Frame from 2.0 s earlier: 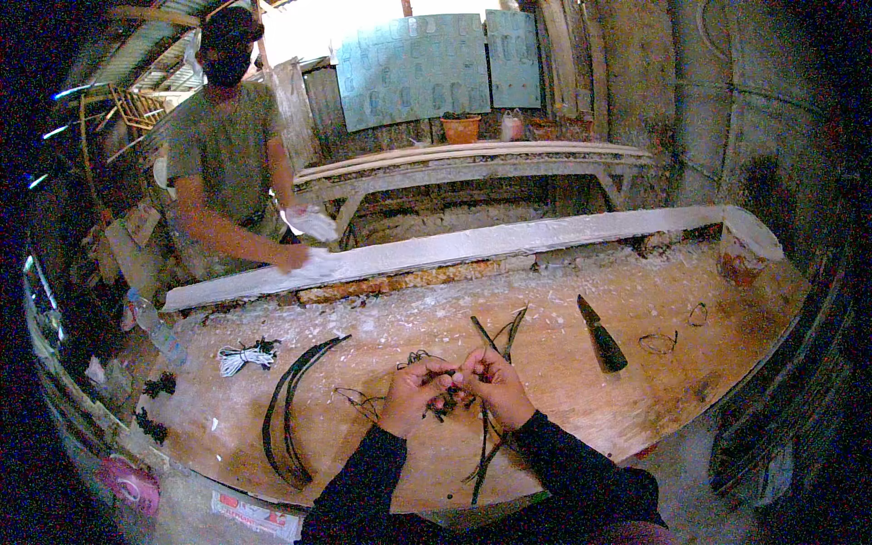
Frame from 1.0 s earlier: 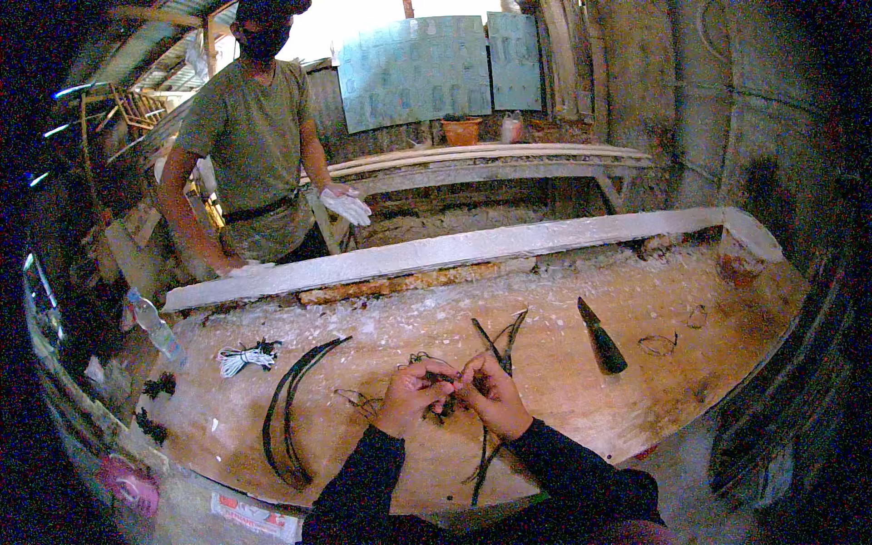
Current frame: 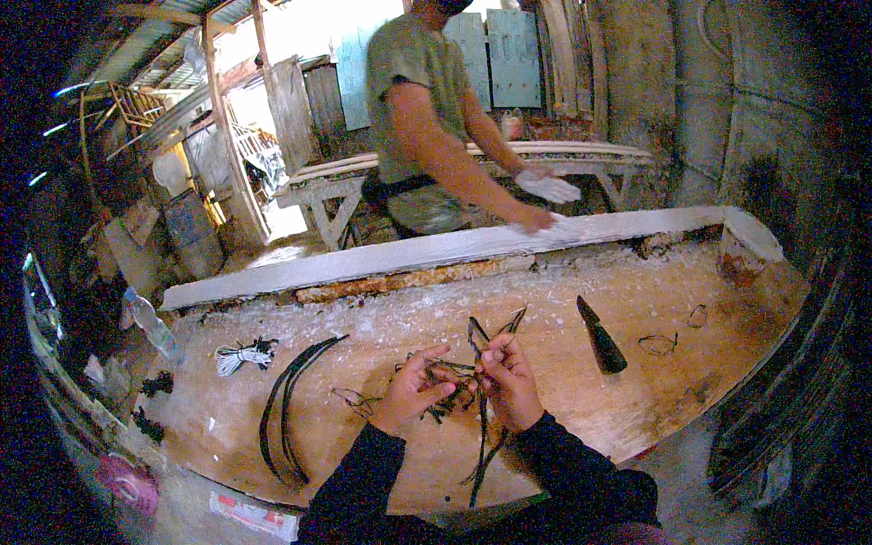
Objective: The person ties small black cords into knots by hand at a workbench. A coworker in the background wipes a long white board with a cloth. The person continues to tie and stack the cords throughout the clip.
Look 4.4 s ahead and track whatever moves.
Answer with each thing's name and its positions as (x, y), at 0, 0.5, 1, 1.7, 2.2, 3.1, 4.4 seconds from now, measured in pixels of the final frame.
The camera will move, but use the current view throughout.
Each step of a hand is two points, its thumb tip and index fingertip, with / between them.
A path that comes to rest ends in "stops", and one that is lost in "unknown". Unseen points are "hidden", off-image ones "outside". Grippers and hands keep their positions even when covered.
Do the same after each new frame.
flat black cord strip: (458, 369) (452, 370) (446, 355) (448, 361) (456, 357) (443, 368) (444, 380)
left hand: (453, 385)/(451, 352) (435, 373)/(440, 357) (412, 358)/(413, 344) (438, 375)/(420, 334) (426, 374)/(419, 362) (433, 371)/(427, 372) (423, 362)/(418, 359)
right hand: (486, 354)/(491, 352) (457, 379)/(460, 353) (477, 366)/(467, 353) (463, 377)/(473, 351) (481, 357)/(480, 344) (459, 395)/(465, 388) (459, 413)/(457, 405)

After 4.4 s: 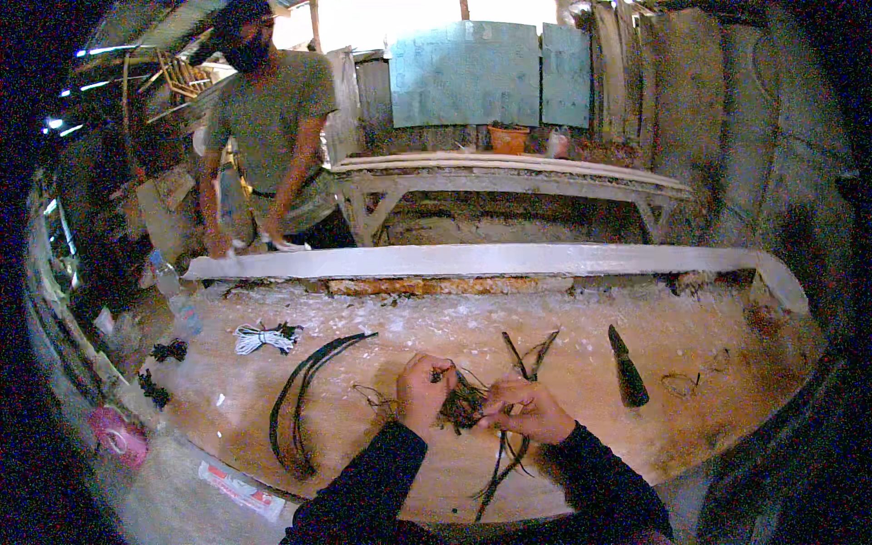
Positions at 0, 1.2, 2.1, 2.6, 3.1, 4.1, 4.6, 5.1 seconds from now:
flat black cord strip: (470, 391) (468, 375) (488, 391) (504, 374) (451, 407) (497, 373) (454, 406) (467, 398)
left hand: (450, 370)/(446, 366) (437, 369)/(431, 369) (489, 423)/(484, 416) (482, 403)/(477, 403) (432, 367)/(429, 368) (472, 394)/(464, 394) (436, 368)/(427, 370) (450, 376)/(440, 375)
right hand: (482, 426)/(482, 419) (504, 383)/(506, 380) (509, 385)/(519, 383) (531, 363)/(534, 353) (469, 444)/(464, 440) (525, 363)/(528, 363) (477, 437)/(466, 431) (484, 430)/(490, 426)

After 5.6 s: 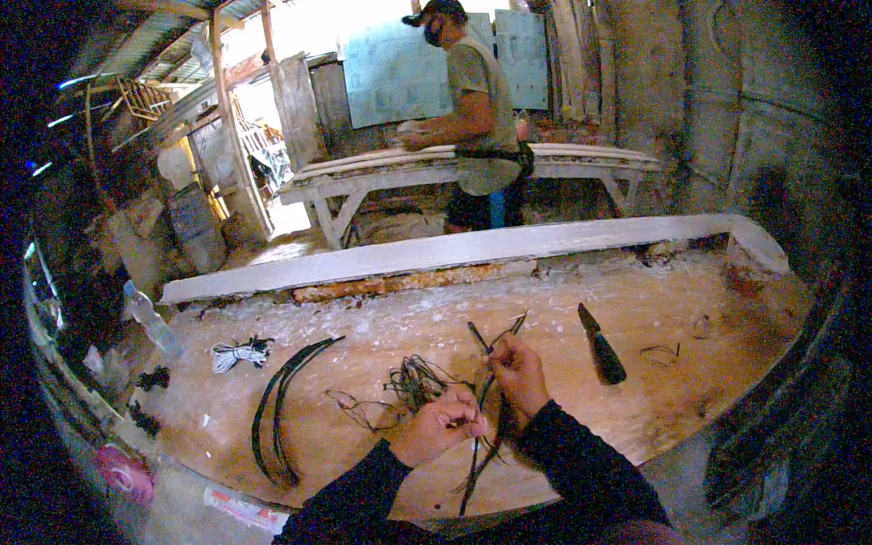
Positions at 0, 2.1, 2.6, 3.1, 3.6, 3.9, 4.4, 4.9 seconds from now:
flat black cord strip: (484, 391) (484, 388) (439, 368) (422, 382) (446, 400) (495, 440) (500, 425) (464, 401)
left hand: (478, 428)/(474, 426) (479, 428)/(469, 429) (402, 365)/(402, 363) (384, 360)/(383, 363) (395, 368)/(388, 358) (368, 370)/(345, 338) (391, 480)/(378, 434) (395, 454)/(389, 399)
right hand: (486, 359)/(497, 364) (494, 358)/(492, 352) (468, 377)/(474, 375) (443, 405)/(448, 404) (489, 418)/(490, 404) (496, 456)/(503, 441) (511, 434)/(514, 423) (485, 412)/(489, 410)

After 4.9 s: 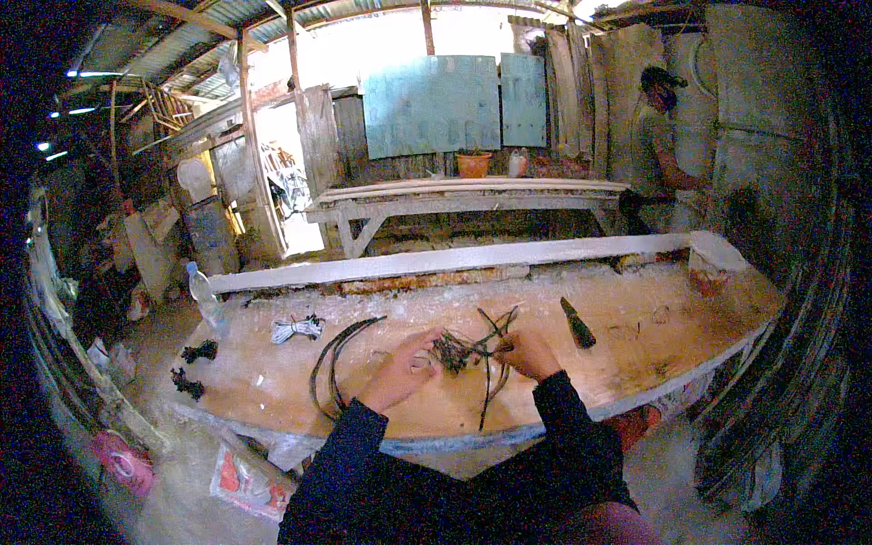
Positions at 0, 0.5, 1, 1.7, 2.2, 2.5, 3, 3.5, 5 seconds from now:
flat black cord strip: (480, 350) (471, 311) (491, 307) (482, 280) (462, 318) (449, 320) (448, 322) (456, 311) (455, 313)
left hand: (439, 368)/(438, 328) (442, 321)/(444, 312) (449, 334)/(450, 334) (450, 336)/(452, 338) (466, 338)/(469, 340) (457, 332)/(460, 334) (463, 334)/(466, 337) (474, 342)/(476, 346) (469, 336)/(471, 340)
right hand: (494, 358)/(497, 357) (510, 309)/(507, 312) (537, 289)/(532, 287) (512, 325)/(511, 325) (480, 348)/(478, 343) (478, 350)/(475, 342) (475, 355)/(475, 354) (481, 344)/(484, 340) (479, 350)/(485, 345)

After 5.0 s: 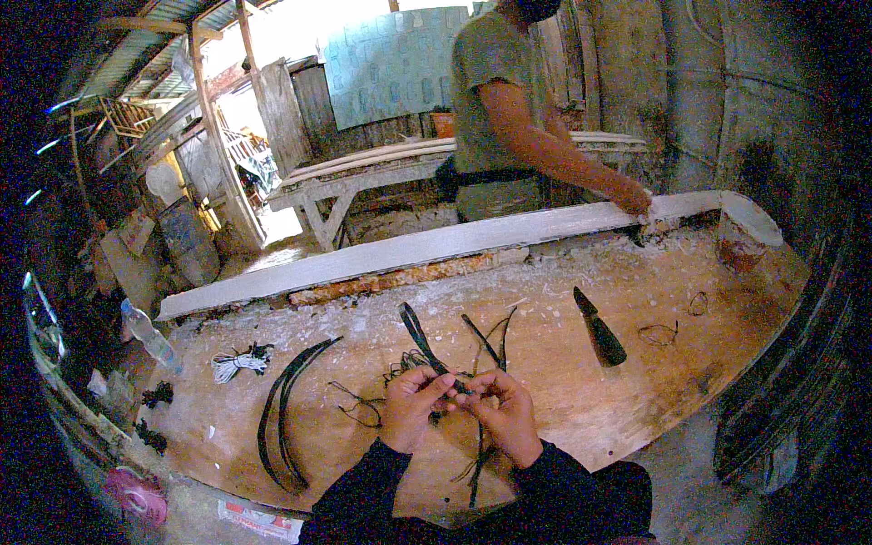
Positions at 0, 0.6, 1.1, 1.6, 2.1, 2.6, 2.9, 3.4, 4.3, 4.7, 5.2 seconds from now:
flat black cord strip: (422, 343) (416, 337) (420, 333) (401, 343) (413, 341) (440, 346) (436, 343) (447, 351) (469, 380) (461, 411) (473, 410)
left hand: (447, 375)/(450, 380) (448, 381)/(452, 376) (440, 385)/(447, 382) (440, 383)/(443, 377) (446, 390)/(448, 384) (456, 392)/(456, 386) (448, 388)/(447, 383) (449, 394)/(442, 388) (452, 400)/(439, 377) (454, 397)/(447, 383) (461, 399)/(440, 374)

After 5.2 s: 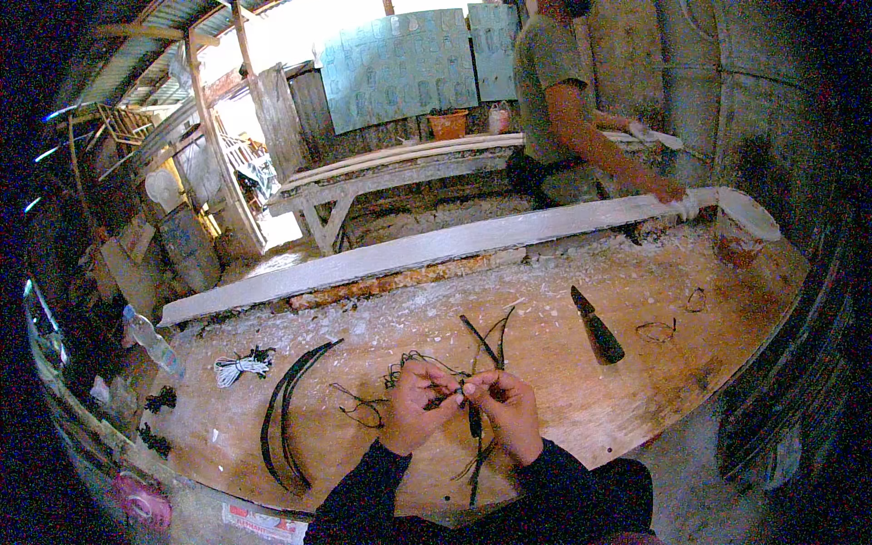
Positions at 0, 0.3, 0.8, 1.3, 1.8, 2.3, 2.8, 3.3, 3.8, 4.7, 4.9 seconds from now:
flat black cord strip: (471, 409) (472, 404) (472, 408) (463, 420) (458, 418) (460, 422) (460, 426) (461, 416) (466, 420) (454, 423) (456, 424)
left hand: (460, 398)/(438, 374) (457, 394)/(434, 364) (456, 394)/(450, 381) (460, 391)/(457, 383) (460, 392)/(453, 382) (459, 395)/(459, 383) (457, 394)/(456, 389) (450, 387)/(451, 383) (450, 383)/(449, 380) (456, 394)/(456, 382) (451, 390)/(453, 386)
right hand: (467, 389)/(468, 388) (471, 388)/(469, 382) (471, 392)/(472, 388) (467, 393)/(466, 391) (469, 390)/(462, 383) (463, 395)/(468, 393) (464, 394)/(460, 388) (460, 397)/(460, 380) (466, 400)/(458, 382) (453, 398)/(447, 395) (449, 398)/(448, 404)

